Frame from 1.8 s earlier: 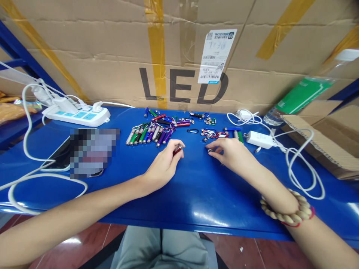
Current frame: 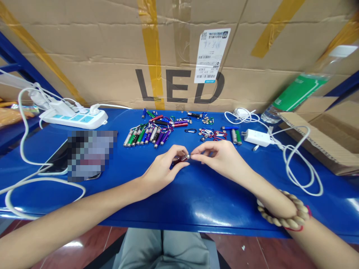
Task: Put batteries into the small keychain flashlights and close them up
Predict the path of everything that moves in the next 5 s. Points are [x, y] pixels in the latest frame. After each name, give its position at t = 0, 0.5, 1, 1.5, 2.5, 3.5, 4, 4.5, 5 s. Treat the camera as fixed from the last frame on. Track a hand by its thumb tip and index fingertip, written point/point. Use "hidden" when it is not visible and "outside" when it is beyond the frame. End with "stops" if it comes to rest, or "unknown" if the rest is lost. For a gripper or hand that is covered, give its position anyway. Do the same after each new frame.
small metal end cap: [207, 152] [207, 152] [207, 152] [205, 150] [203, 152] [198, 154] [200, 156] [198, 156] [190, 156]
left hand: [187, 163]/[186, 156] [186, 164]/[187, 153] [187, 162]/[189, 155] [184, 160]/[189, 154] [183, 158]/[186, 153] [183, 157]/[187, 152] [182, 156]/[187, 151] [182, 156]/[188, 152] [183, 160]/[186, 159]
right hand: [192, 157]/[192, 158] [187, 157]/[188, 159] [204, 138]/[201, 136] [206, 149]/[203, 149] [203, 156]/[200, 151] [201, 154]/[197, 155] [203, 154]/[197, 155] [199, 156]/[197, 156] [193, 157]/[190, 155]

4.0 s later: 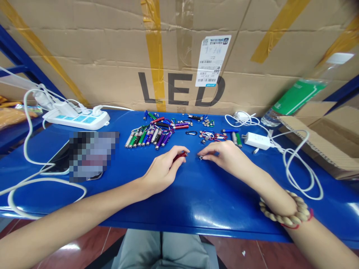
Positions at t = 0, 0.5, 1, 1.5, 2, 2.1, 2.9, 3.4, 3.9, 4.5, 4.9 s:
red keychain flashlight: [181, 155] [182, 156] [183, 159] [185, 167] [183, 165] [182, 164] [183, 161] [178, 154] [176, 148] [167, 147] [167, 149]
small metal end cap: [201, 158] [199, 158] [191, 158] [191, 167] [190, 164] [189, 163] [190, 159] [184, 152] [181, 147] [169, 144] [168, 145]
red carabiner clip: hidden hidden hidden hidden hidden hidden hidden hidden [215, 149] [186, 148] [191, 140]
left hand: [183, 157]/[188, 153] [183, 158]/[189, 154] [184, 162]/[187, 161] [185, 168]/[187, 172] [185, 166]/[186, 169] [184, 165]/[186, 168] [185, 164]/[187, 161] [180, 155]/[183, 151] [176, 149]/[179, 146] [172, 146]/[174, 151] [177, 147]/[173, 151]
right hand: [203, 156]/[198, 157] [200, 158]/[197, 158] [194, 159]/[191, 157] [193, 170]/[194, 172] [188, 167]/[197, 170] [188, 165]/[197, 169] [190, 164]/[194, 164] [200, 151]/[202, 146] [217, 151]/[221, 154] [190, 155]/[191, 157] [192, 144]/[191, 149]

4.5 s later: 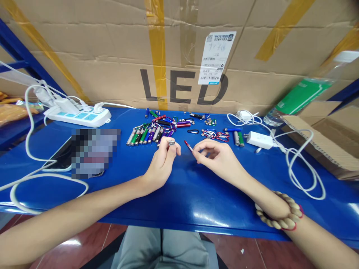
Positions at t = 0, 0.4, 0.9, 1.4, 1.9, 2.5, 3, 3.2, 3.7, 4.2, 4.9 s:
red keychain flashlight: [170, 145] [169, 147] [173, 150] [174, 154] [174, 155] [177, 157] [184, 158] [183, 158] [179, 155] [180, 151] [172, 137]
small metal end cap: [172, 142] [170, 143] [174, 146] [176, 149] [175, 151] [179, 154] [189, 155] [189, 155] [186, 149] [185, 150] hidden
red carabiner clip: [189, 146] [194, 138] [185, 148] [187, 151] [189, 160] [187, 163] [193, 146] [191, 148] [191, 146] [190, 149] [180, 131]
left hand: [175, 144]/[176, 149] [180, 145]/[176, 149] [185, 151]/[179, 153] [185, 157]/[180, 155] [184, 153]/[178, 155] [186, 157]/[179, 158] [189, 159]/[190, 162] [190, 160]/[189, 165] [188, 155]/[187, 151] [176, 156]/[185, 156] [181, 160]/[186, 153]
right hand: [193, 154]/[194, 156] [195, 142]/[194, 147] [188, 154]/[188, 156] [188, 159]/[187, 148] [190, 163]/[183, 154] [189, 164]/[186, 166] [199, 151]/[189, 143] [196, 154]/[186, 144] [194, 152]/[187, 141] [197, 149]/[190, 142] [197, 154]/[189, 149]

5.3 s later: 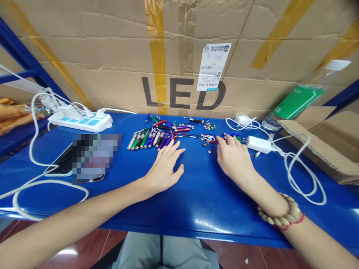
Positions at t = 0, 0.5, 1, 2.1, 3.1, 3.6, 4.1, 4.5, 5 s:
silver keychain flashlight: [233, 143] [232, 143] [231, 143] [182, 159] [184, 161] stops
silver button battery: [210, 152] [210, 152] [210, 152] [207, 152] [193, 156] [186, 162] hidden hidden hidden
left hand: [182, 164]/[185, 151] [182, 166]/[188, 162] [182, 166]/[189, 163] [188, 161]/[187, 163] [189, 163]/[187, 167] stops
right hand: [219, 147]/[218, 137] [224, 148]/[223, 147] [229, 146]/[226, 144] [210, 154]/[206, 154] [196, 156]/[192, 156] [189, 165]/[186, 164] [200, 151]/[198, 142] [198, 153]/[197, 143] [193, 159]/[189, 154]

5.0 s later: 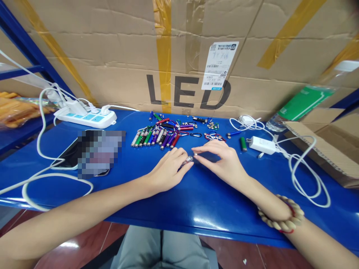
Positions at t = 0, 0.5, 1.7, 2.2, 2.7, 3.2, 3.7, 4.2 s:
silver button battery: hidden hidden hidden hidden hidden [222, 141] [197, 151] [193, 157]
right hand: [197, 156]/[193, 151] [195, 160]/[192, 155] [225, 141]/[219, 136] [227, 140]/[223, 134] unknown

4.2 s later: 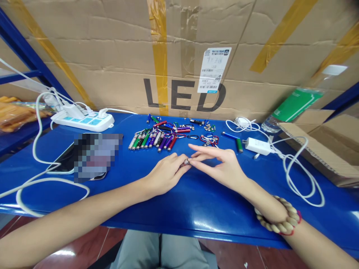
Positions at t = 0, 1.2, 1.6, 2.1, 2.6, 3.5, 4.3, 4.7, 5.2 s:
small metal end cap: hidden hidden hidden hidden [217, 165] [197, 165] [190, 160] [191, 166] [192, 170]
left hand: [190, 165]/[186, 169] [190, 165]/[189, 168] [189, 165]/[193, 166] [190, 166]/[192, 164] [187, 163]/[191, 160] [188, 164]/[191, 163] [186, 162]/[184, 170] [186, 167]/[186, 170] [186, 171]/[191, 172]
right hand: [193, 161]/[187, 144] [205, 152]/[205, 153] [199, 152]/[200, 150] [198, 152]/[198, 151] [203, 154]/[207, 155] [193, 173]/[200, 167] [193, 163]/[186, 157] [192, 168]/[187, 161] [193, 169]/[195, 175]

